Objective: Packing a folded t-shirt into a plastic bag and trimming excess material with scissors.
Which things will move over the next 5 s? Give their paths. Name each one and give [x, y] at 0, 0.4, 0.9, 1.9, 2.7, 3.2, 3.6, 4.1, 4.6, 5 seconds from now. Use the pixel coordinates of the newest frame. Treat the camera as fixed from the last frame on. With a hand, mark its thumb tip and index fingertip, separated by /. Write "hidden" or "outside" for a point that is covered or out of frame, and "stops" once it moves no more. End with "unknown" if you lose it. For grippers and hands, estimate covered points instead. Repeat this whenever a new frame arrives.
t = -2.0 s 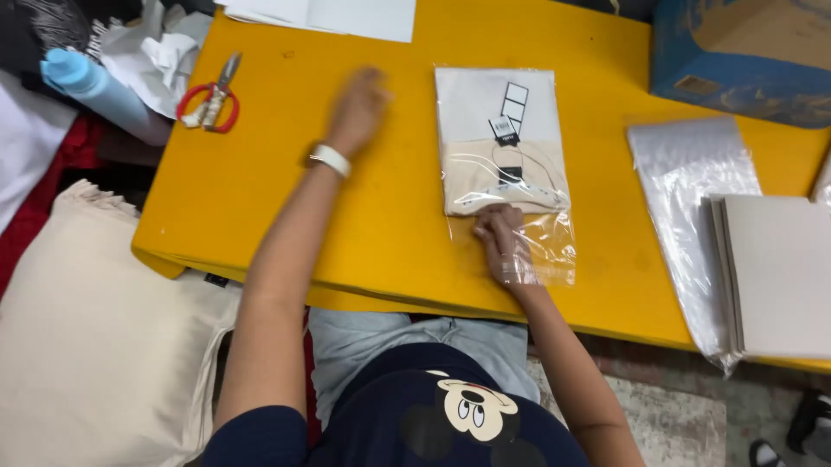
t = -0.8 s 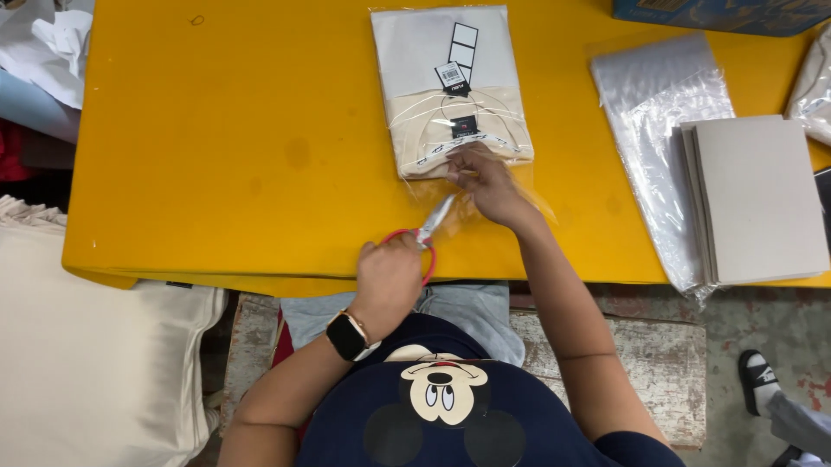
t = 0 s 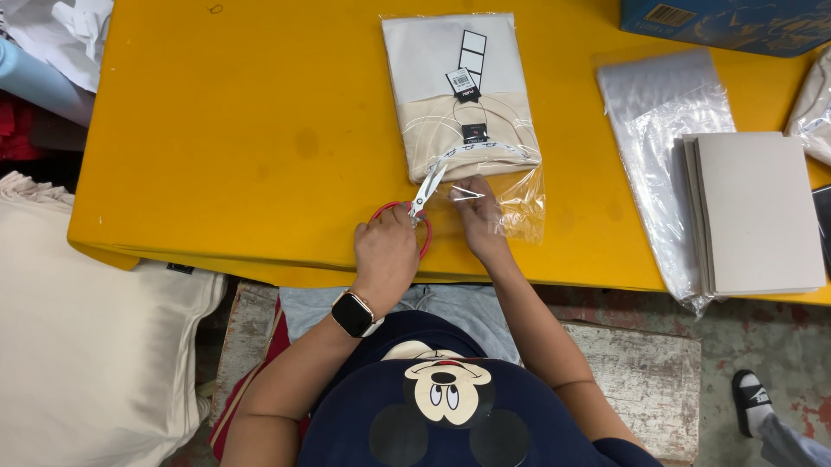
red-handled scissors: [415, 209] [417, 215] [276, 241] [187, 141] stops
folded cream and white t-shirt: [461, 96] [461, 96] [461, 96] [461, 96] [461, 96] [480, 117] [479, 112] [478, 89] [471, 108] [460, 179]
clear plastic bag: [465, 123] [462, 128] [467, 128] [467, 128] [486, 142] [485, 146] [484, 143] [478, 118] [475, 135] [484, 178]
left hand: [404, 233]/[398, 221] [412, 238]/[406, 231] [281, 268]/[263, 250] [416, 235]/[429, 219] [577, 242]/[593, 230] [543, 144]/[551, 129] [520, 136]/[526, 117] [497, 107]/[511, 89] [441, 226]/[440, 190] [487, 102]/[488, 85]
right hand: [454, 190]/[452, 194] [454, 203]/[452, 209] [565, 300]/[577, 315] [546, 232]/[564, 194] [561, 259]/[557, 264] [535, 204]/[547, 181] [530, 210]/[539, 198] [613, 246]/[605, 239] [558, 183]/[551, 156] [593, 240]/[573, 245]

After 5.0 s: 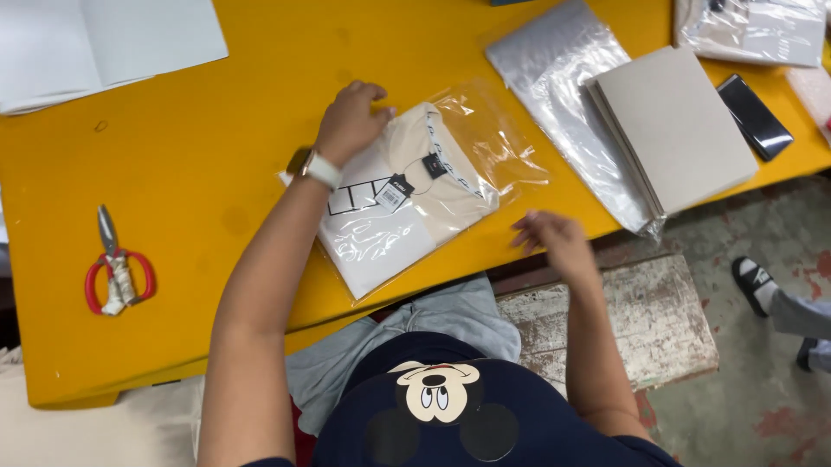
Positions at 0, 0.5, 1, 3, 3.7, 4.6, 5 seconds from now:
red-handled scissors: [116, 265] [116, 265] [116, 265] [116, 265] [120, 258] [278, 221] [405, 246]
folded cream and white t-shirt: [393, 197] [397, 185] [387, 185] [413, 153] stops
clear plastic bag: [418, 185] [414, 168] [406, 148] [280, 119] stops
left hand: [391, 116]/[387, 99] [428, 89]/[410, 76] [397, 64]/[380, 66] [159, 91]/[148, 95] [127, 268]/[97, 272] [280, 250]/[267, 224] [386, 265]/[391, 250]
right hand: [534, 210]/[519, 220] [503, 192]/[494, 190] [497, 157]/[493, 162] [497, 198]/[478, 194] [470, 219]/[462, 217] [469, 208]/[473, 213] [462, 215]/[469, 217]

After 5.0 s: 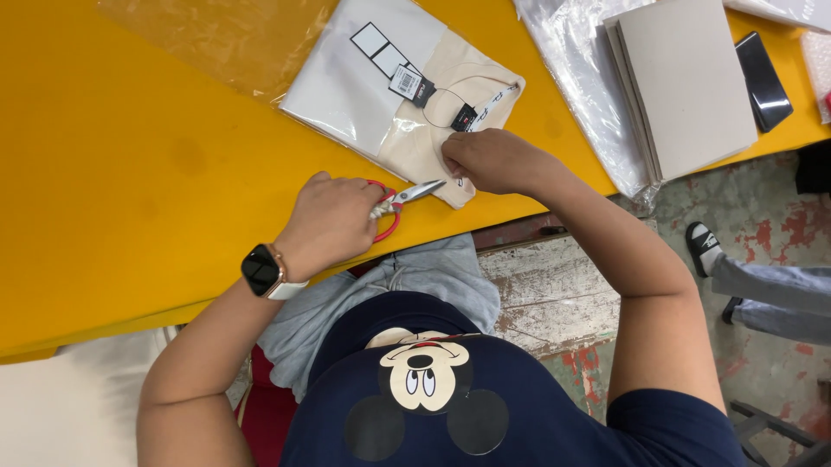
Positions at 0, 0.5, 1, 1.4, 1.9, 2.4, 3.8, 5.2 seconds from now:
red-handled scissors: [392, 202] [396, 205] [397, 207] [397, 202] [393, 166] [437, 143] [394, 174] [447, 143]
left hand: [371, 222]/[375, 205] [374, 222]/[379, 204] [375, 225]/[378, 204] [377, 225]/[381, 201] [409, 192]/[397, 177] [441, 169]/[431, 151] [373, 198]/[383, 166] [453, 171]/[447, 149]
right hand: [457, 170]/[464, 174] [457, 170]/[465, 173] [461, 171]/[463, 174] [457, 173]/[463, 173] [460, 169]/[491, 156] [461, 173]/[478, 150] stops

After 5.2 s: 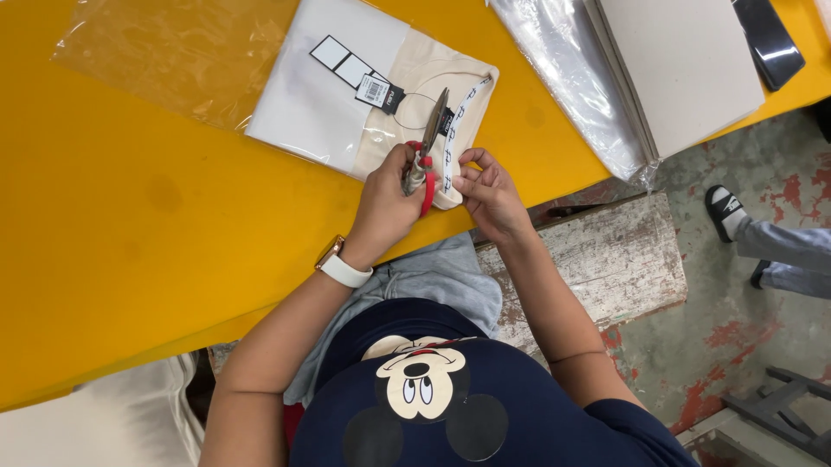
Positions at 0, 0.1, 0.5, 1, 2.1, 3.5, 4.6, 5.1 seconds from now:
red-handled scissors: [423, 153] [425, 154] [418, 156] [408, 154] [425, 167] [376, 182] hidden hidden
folded cream and white t-shirt: [371, 95] [372, 96] [371, 95] [373, 96] [373, 99] [363, 118] [448, 88] [448, 88]
left hand: [432, 183]/[423, 160] [432, 185]/[423, 162] [433, 187]/[422, 168] [434, 188]/[417, 168] [430, 195]/[422, 170] [393, 209]/[380, 188] unknown
right hand: [454, 181]/[462, 159] [453, 182]/[461, 160] [454, 182]/[464, 161] [452, 184]/[463, 163] [443, 191]/[455, 168] [431, 189]/[435, 172] outside outside

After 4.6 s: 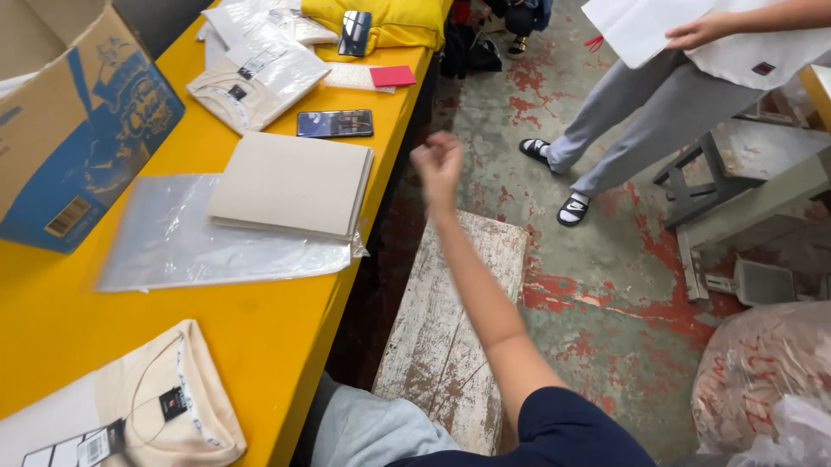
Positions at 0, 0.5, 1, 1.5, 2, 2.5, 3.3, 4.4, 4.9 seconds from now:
red-handled scissors: hidden hidden outside [192, 446] outside outside outside outside outside
folded cream and white t-shirt: [117, 415] [117, 415] [117, 415] [115, 441] outside outside outside outside [108, 465]
right hand: [417, 150]/[440, 142] [536, 144]/[564, 146] [350, 266]/[348, 262] [232, 452]/[215, 440] [224, 465]/[211, 460] outside [231, 438]/[233, 447] [219, 457]/[209, 427] [219, 442]/[212, 414]

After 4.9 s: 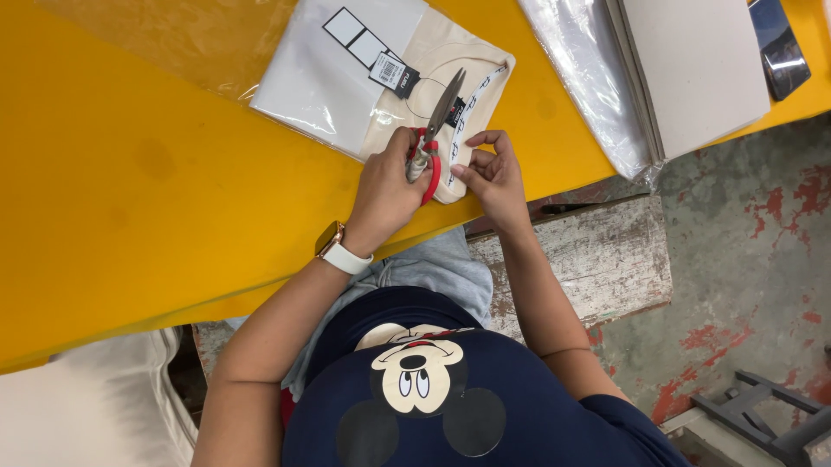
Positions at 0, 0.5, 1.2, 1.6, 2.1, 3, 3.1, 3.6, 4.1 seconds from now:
red-handled scissors: [428, 140] [441, 141] [441, 141] [440, 137] [444, 143] [411, 202] [410, 202] [406, 205] [408, 199]
left hand: [432, 171]/[422, 144] [444, 167]/[436, 139] [442, 168]/[432, 141] [444, 166]/[433, 139] [445, 170]/[437, 143] [394, 231]/[393, 206] [393, 232]/[393, 207] [389, 234]/[389, 207] [405, 229]/[397, 210]

